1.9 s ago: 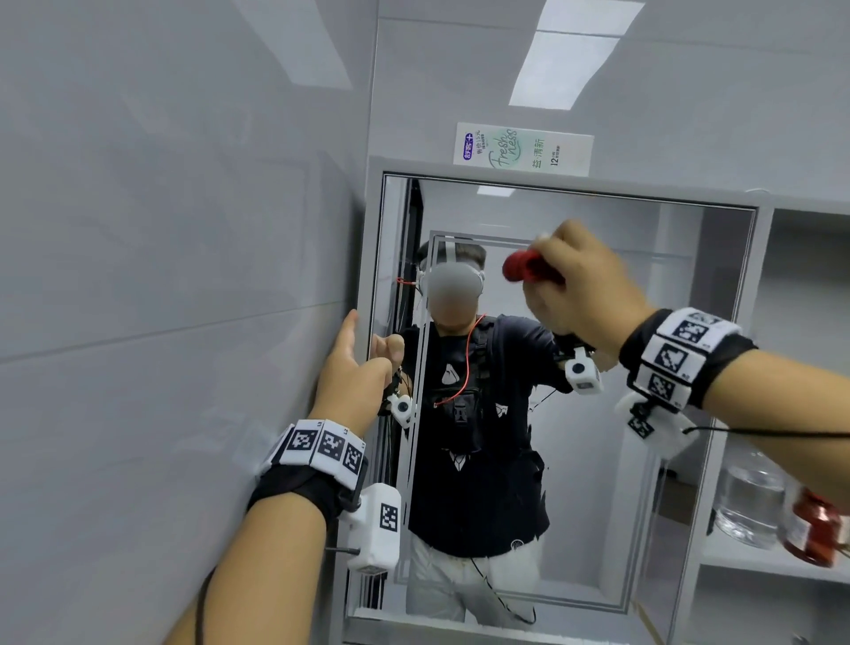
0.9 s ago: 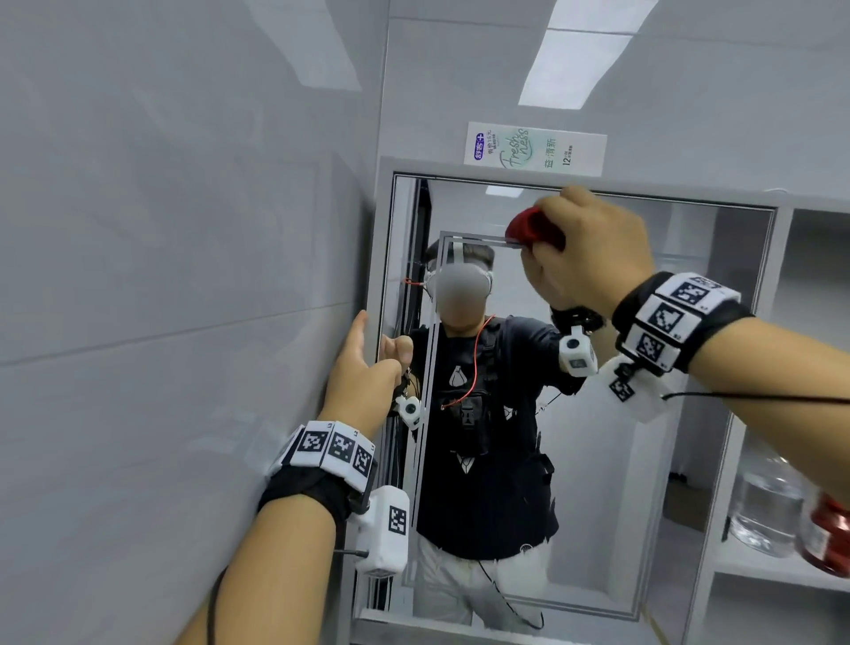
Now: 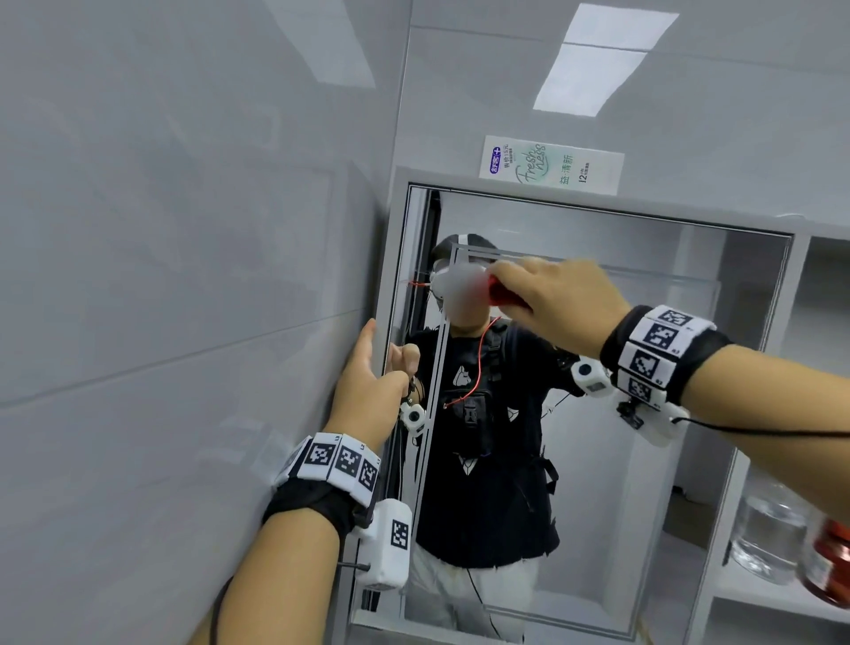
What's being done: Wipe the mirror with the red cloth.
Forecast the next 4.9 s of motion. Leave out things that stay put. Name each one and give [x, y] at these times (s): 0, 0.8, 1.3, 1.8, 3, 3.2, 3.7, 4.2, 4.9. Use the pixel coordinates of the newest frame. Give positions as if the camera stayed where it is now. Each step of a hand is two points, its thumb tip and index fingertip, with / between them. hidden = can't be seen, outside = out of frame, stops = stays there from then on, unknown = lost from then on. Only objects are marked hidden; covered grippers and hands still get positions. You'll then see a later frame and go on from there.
red cloth: [503, 291] [501, 221] [453, 280] [451, 264] [416, 268] [431, 231] [396, 297] [411, 281] [419, 286]
right hand: [500, 300]/[499, 276] [511, 232]/[518, 216] [470, 289]/[460, 267] [473, 272]/[462, 252] [428, 269]/[420, 249] [445, 236]/[440, 217] [408, 294]/[398, 278] [421, 279]/[414, 262] [428, 285]/[423, 267]

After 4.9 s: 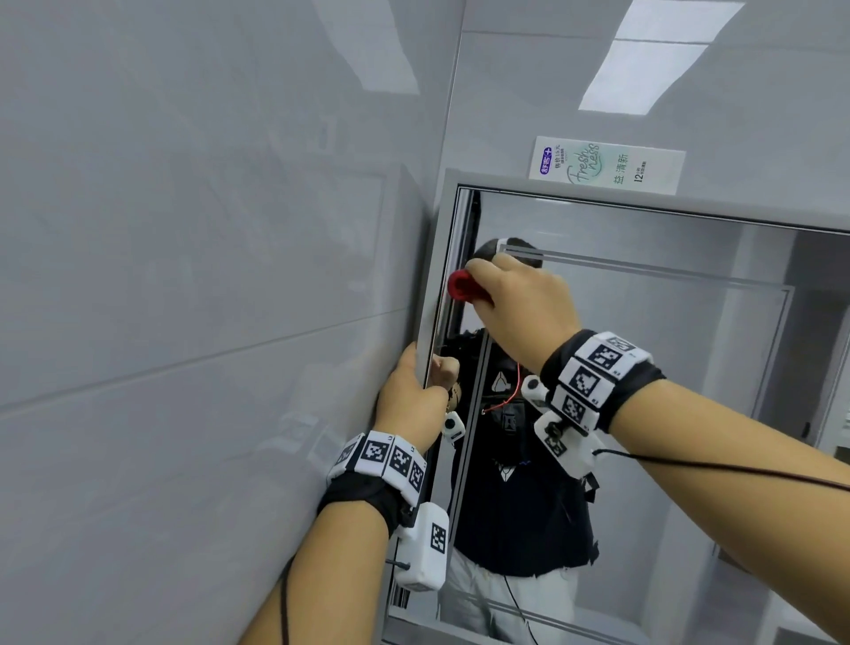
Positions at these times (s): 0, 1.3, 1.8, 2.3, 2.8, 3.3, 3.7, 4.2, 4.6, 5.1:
red cloth: [466, 286] [490, 331] [526, 283] [495, 316] [514, 253] [502, 325] [514, 345] [558, 305] [562, 305] [556, 332]
left hand: [446, 374]/[430, 343] [428, 403]/[426, 360] [429, 403]/[423, 365] [428, 407]/[430, 366] [427, 402]/[445, 357] [432, 397]/[441, 357] [431, 402]/[425, 363] [431, 407]/[432, 366] [428, 407]/[434, 368] [427, 410]/[443, 368]
right hand: [475, 285]/[471, 267] [499, 331]/[485, 313] [539, 290]/[525, 263] [503, 318]/[489, 296] [524, 255]/[517, 234] [513, 331]/[499, 309] [526, 353]/[509, 329] [564, 312]/[553, 287] [572, 311]/[562, 287] [566, 339]/[555, 314]

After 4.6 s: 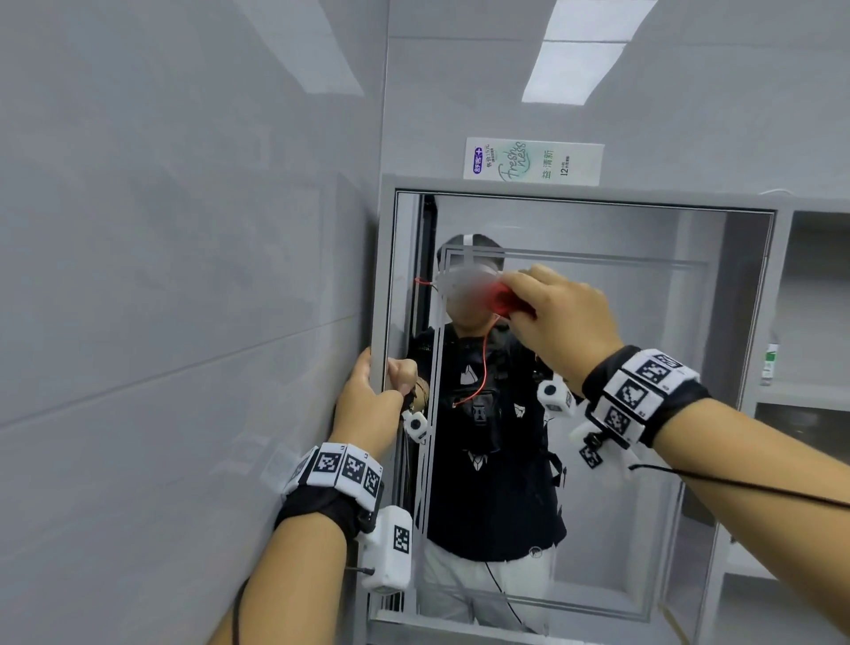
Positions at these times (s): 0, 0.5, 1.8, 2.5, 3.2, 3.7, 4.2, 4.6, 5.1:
red cloth: [505, 298] [501, 324] [541, 309] [549, 344] [568, 356] [577, 285] [541, 340] [582, 351] [632, 302]
left hand: [386, 410]/[391, 370] [385, 412]/[399, 369] [385, 413]/[396, 363] [395, 399]/[377, 349] [447, 371]/[456, 369] [479, 377]/[487, 383] [470, 378]/[477, 390] [487, 382]/[494, 394] [497, 383]/[504, 395]
right hand: [514, 303]/[502, 281] [511, 330]/[499, 308] [549, 319]/[539, 296] [558, 354]/[550, 327] [587, 363]/[570, 337] [592, 294]/[591, 272] [559, 346]/[548, 326] [599, 359]/[583, 337] [640, 313]/[636, 289]

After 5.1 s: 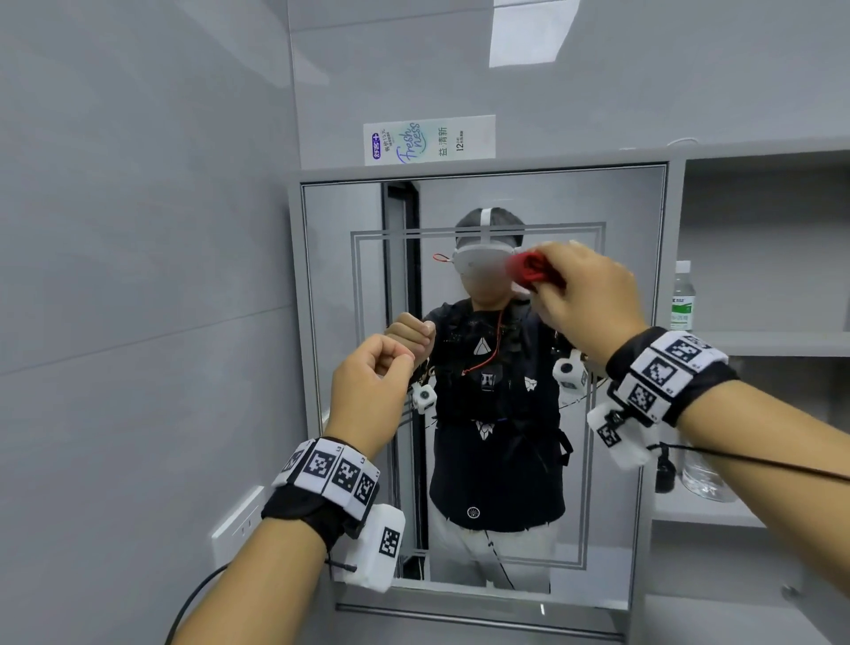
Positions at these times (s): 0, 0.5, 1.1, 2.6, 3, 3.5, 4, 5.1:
red cloth: [533, 269] [527, 322] [564, 272] [599, 290] [592, 318] [603, 329] [648, 290] [643, 428]
left hand: [400, 358]/[406, 369] [417, 355]/[424, 365] [433, 357]/[440, 367] [463, 340]/[473, 341] [469, 336]/[480, 339] [473, 349]/[484, 349] [496, 352]/[508, 348] [637, 418]/[619, 414]
right hand: [541, 278]/[536, 255] [540, 334]/[526, 305] [571, 284]/[564, 255] [614, 306]/[605, 276] [607, 335]/[595, 303] [623, 342]/[608, 311] [662, 308]/[656, 277] [654, 477]/[655, 446]

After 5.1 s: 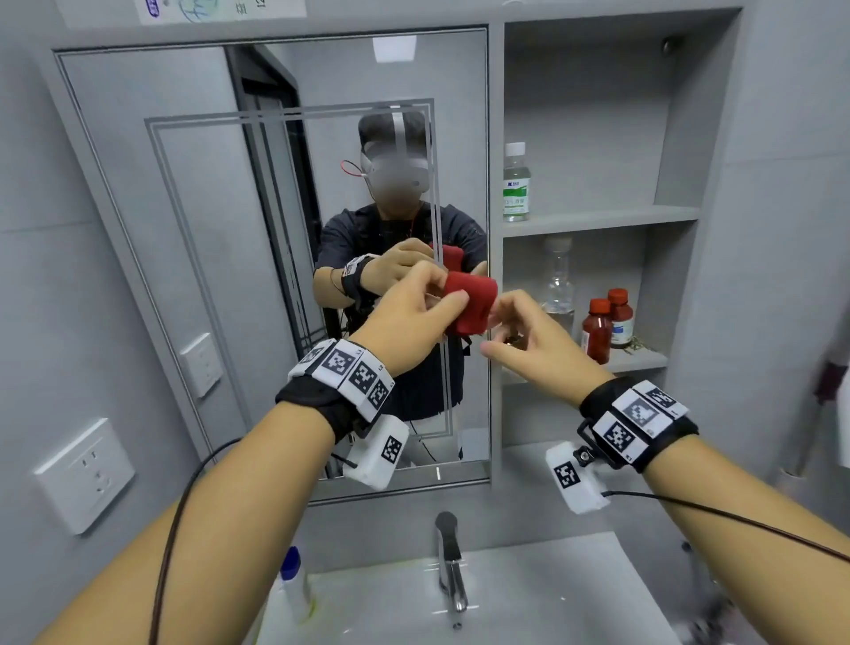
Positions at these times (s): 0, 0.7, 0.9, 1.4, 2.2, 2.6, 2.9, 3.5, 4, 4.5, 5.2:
red cloth: [469, 302] [444, 240] [476, 200] [482, 290] [483, 291] [486, 307] [467, 233] [466, 281] [459, 229] [429, 236] [408, 245]
left hand: [462, 293]/[451, 293] [443, 248]/[439, 229] [472, 209]/[463, 187] [464, 306]/[469, 282] [467, 312]/[474, 284] [472, 321]/[478, 297] [448, 252]/[452, 227] [458, 287]/[460, 272] [441, 246]/[448, 223] [415, 256]/[420, 227] [397, 268]/[400, 242]
right hand: [483, 344]/[485, 319] [513, 388]/[511, 365] [517, 385]/[513, 368] [527, 383]/[511, 369] [524, 386]/[513, 370] [522, 386]/[512, 370] [521, 385]/[511, 369] [520, 384]/[512, 370] [519, 385]/[512, 370] [520, 386]/[514, 373] [514, 365]/[514, 379]

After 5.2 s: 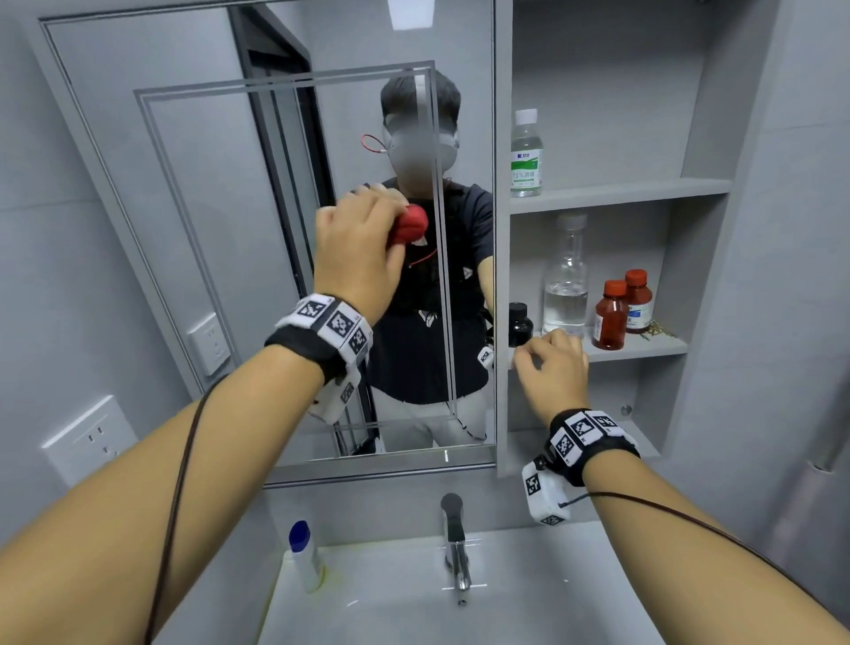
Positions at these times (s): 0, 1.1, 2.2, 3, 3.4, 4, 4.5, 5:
red cloth: [408, 223] [408, 274] [376, 311] [350, 302] [351, 306] [321, 244] [307, 242] [312, 260]
left hand: [397, 248]/[400, 220] [392, 296]/[402, 271] [361, 331]/[370, 312] [335, 325]/[345, 303] [334, 327]/[345, 304] [301, 268]/[315, 240] [288, 270]/[298, 239] [292, 292]/[303, 263]

